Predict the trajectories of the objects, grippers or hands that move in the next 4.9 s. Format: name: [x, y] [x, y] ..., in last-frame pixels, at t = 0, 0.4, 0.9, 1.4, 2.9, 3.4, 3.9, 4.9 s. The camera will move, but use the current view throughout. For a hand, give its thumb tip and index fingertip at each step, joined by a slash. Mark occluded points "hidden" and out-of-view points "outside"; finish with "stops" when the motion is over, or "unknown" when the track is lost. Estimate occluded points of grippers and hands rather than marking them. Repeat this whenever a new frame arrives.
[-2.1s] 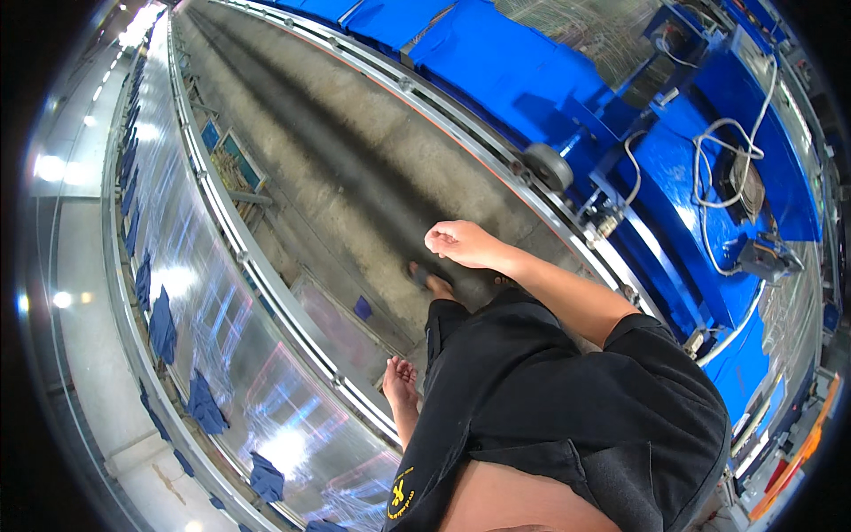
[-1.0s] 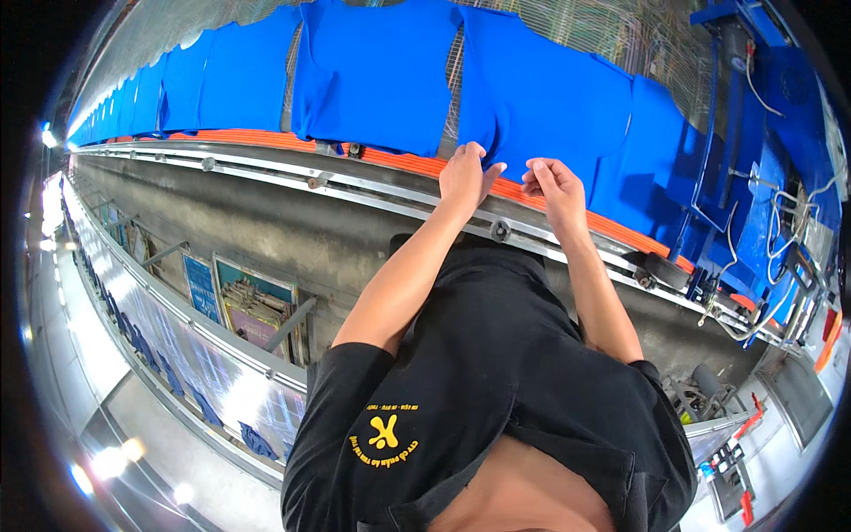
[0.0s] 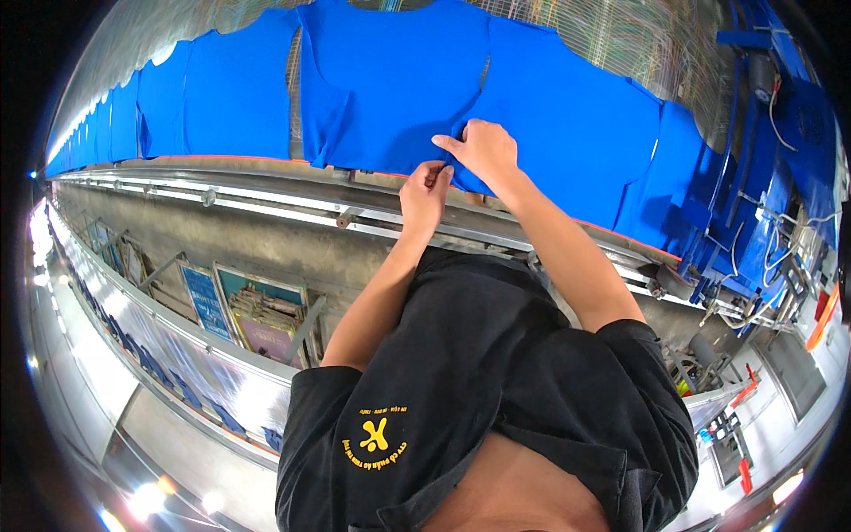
blue fabric shirt panel: [392, 86] [392, 86] [392, 86] [392, 86] [392, 86] [387, 79] [361, 74] [350, 74]
left hand: [451, 168]/[442, 166] [466, 180]/[449, 174] [461, 170]/[456, 169] [456, 143]/[446, 141] [342, 145]/[328, 145] [288, 150]/[288, 150] [269, 163]/[267, 160] [291, 122]/[291, 120]
right hand: [449, 141]/[471, 144] [473, 134]/[481, 154] [504, 115]/[508, 115] [485, 140]/[496, 103] [430, 154]/[441, 121] [309, 132]/[320, 130] [293, 105]/[302, 112] [296, 99]/[303, 107]

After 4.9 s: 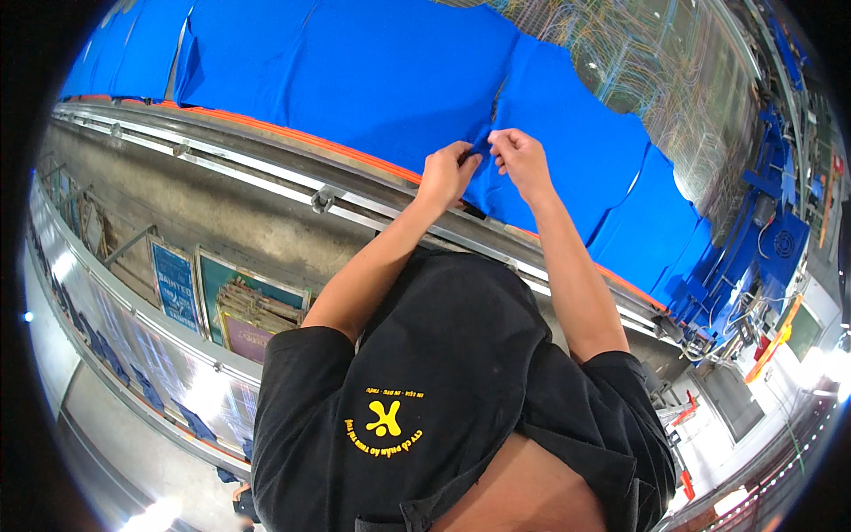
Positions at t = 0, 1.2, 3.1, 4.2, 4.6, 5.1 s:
blue fabric shirt panel: [242, 53] [242, 53] [242, 53] [208, 45] [209, 41] [213, 39]
left hand: [482, 156]/[467, 147] [444, 174]/[428, 174] [167, 91]/[167, 94] [159, 89]/[166, 91] [163, 89]/[169, 89] [165, 79]/[167, 88]
right hand: [495, 134]/[492, 143] [451, 201]/[458, 161] [220, 100]/[231, 96] [173, 57]/[178, 55] [174, 59]/[176, 57] [198, 25]/[204, 8]

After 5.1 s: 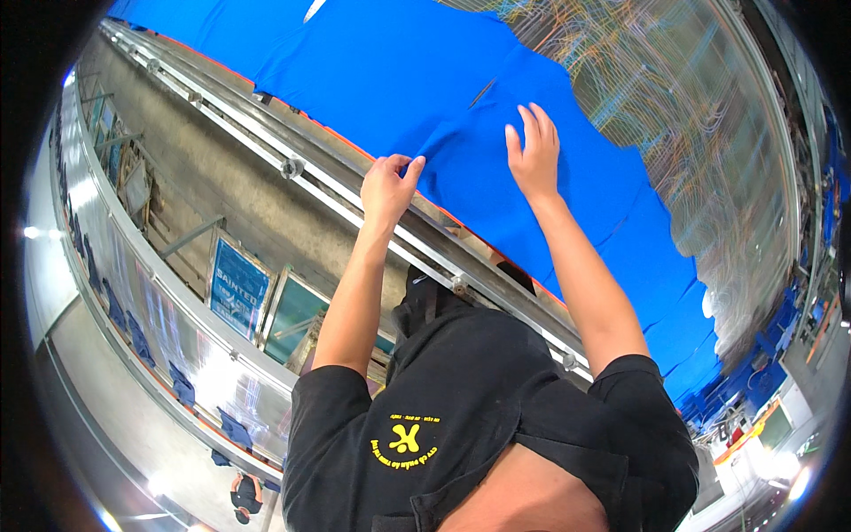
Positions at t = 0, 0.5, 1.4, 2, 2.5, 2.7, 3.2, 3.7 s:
blue fabric shirt panel: [532, 176] [538, 170] [635, 289] [629, 279] [634, 284] [631, 277] stops
left hand: [421, 158]/[406, 162] [432, 136]/[421, 135] [545, 305]/[534, 295] [553, 291]/[541, 283] [556, 272]/[547, 262] [550, 267]/[544, 265] [571, 251]/[560, 245] [553, 259]/[528, 266]
right hand: [508, 128]/[521, 108] [510, 123]/[536, 92] [579, 266]/[579, 268] [565, 240]/[566, 243] [584, 251]/[586, 244] [599, 252]/[605, 243] [569, 292]/[584, 263] [573, 296]/[592, 267]

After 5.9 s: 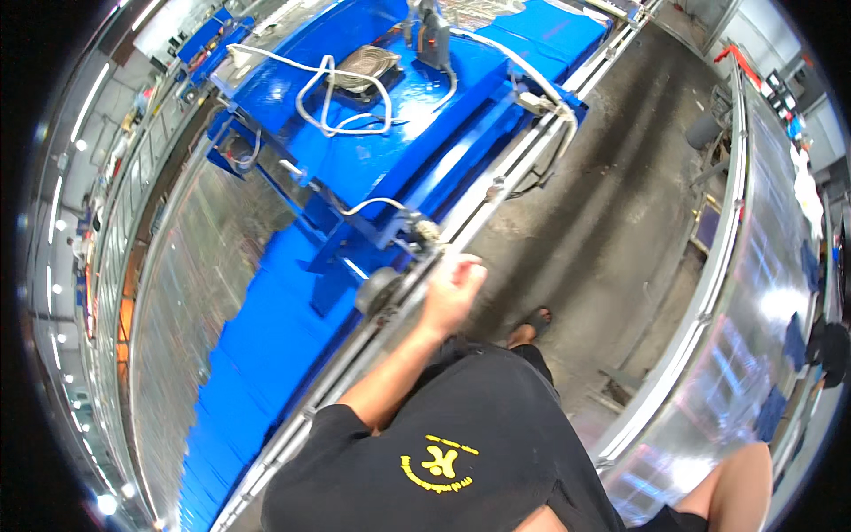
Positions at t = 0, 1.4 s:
blue wheeled dryer carriage: [379, 120] [494, 0]
left hand: [480, 272]/[476, 263] [535, 107]/[537, 132]

